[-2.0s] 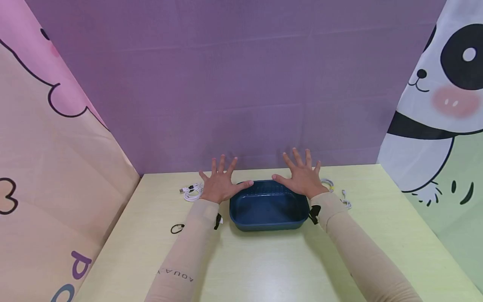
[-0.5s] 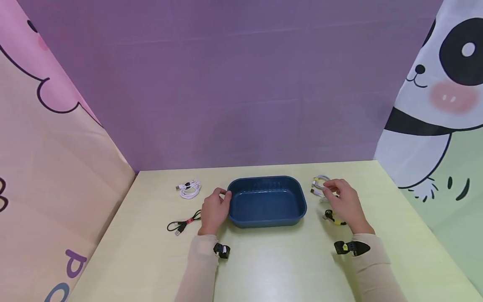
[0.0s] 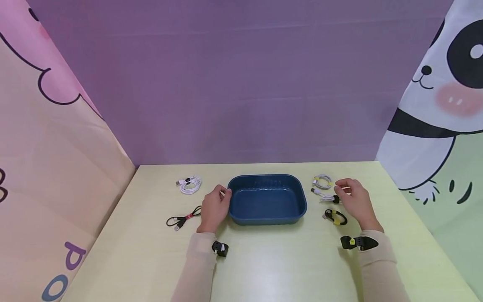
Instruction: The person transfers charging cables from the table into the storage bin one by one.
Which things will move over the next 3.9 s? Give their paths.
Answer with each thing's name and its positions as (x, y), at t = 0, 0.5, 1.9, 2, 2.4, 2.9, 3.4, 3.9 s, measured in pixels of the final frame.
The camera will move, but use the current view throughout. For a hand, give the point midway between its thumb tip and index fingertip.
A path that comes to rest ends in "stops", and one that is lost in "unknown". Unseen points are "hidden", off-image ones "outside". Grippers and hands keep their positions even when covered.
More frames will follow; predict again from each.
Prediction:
white cable with black strap: (335, 199) (335, 199) (333, 197) (333, 196) (338, 192) (340, 187) stops

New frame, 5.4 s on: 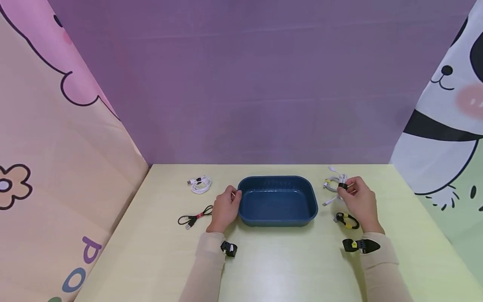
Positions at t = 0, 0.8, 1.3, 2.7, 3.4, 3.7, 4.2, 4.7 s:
white cable with black strap: (342, 185) (337, 185) (336, 184) (329, 184) (325, 184) (322, 183) (319, 184) (316, 185)
right hand: (333, 186) (329, 184) (327, 184) (320, 184) (316, 184) (313, 183) (310, 184) (308, 185)

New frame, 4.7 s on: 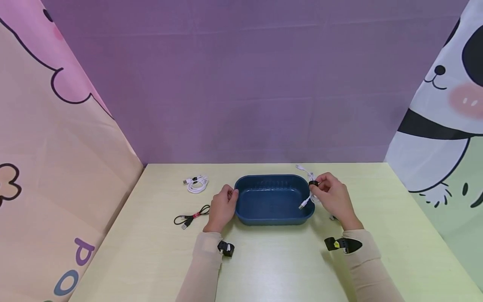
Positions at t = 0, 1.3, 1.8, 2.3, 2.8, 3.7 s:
white cable with black strap: (313, 184) (307, 186) (304, 188) (301, 189) (300, 191) (297, 191)
right hand: (305, 184) (299, 186) (296, 188) (293, 188) stops

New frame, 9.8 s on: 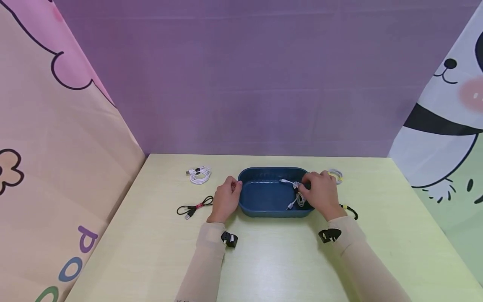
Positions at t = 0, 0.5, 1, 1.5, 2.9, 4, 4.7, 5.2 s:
coiled pale cable with yellow ties: (334, 176) (334, 176) (334, 176) (331, 177) (332, 184) stops
right hand: (293, 183) (311, 175) (321, 173) (321, 175) (320, 189) stops

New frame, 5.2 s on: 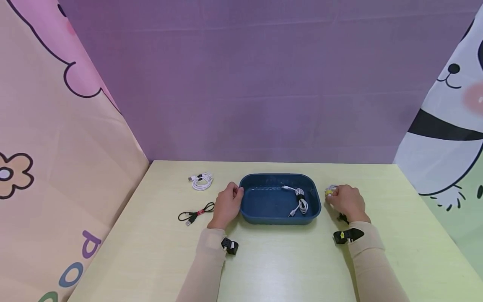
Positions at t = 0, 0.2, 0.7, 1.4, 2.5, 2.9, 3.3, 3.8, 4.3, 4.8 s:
coiled pale cable with yellow ties: (333, 191) (333, 191) (334, 188) (334, 182) (332, 179) (331, 177) stops
right hand: (322, 198) (322, 197) (321, 195) (322, 190) (321, 185) (320, 184) stops

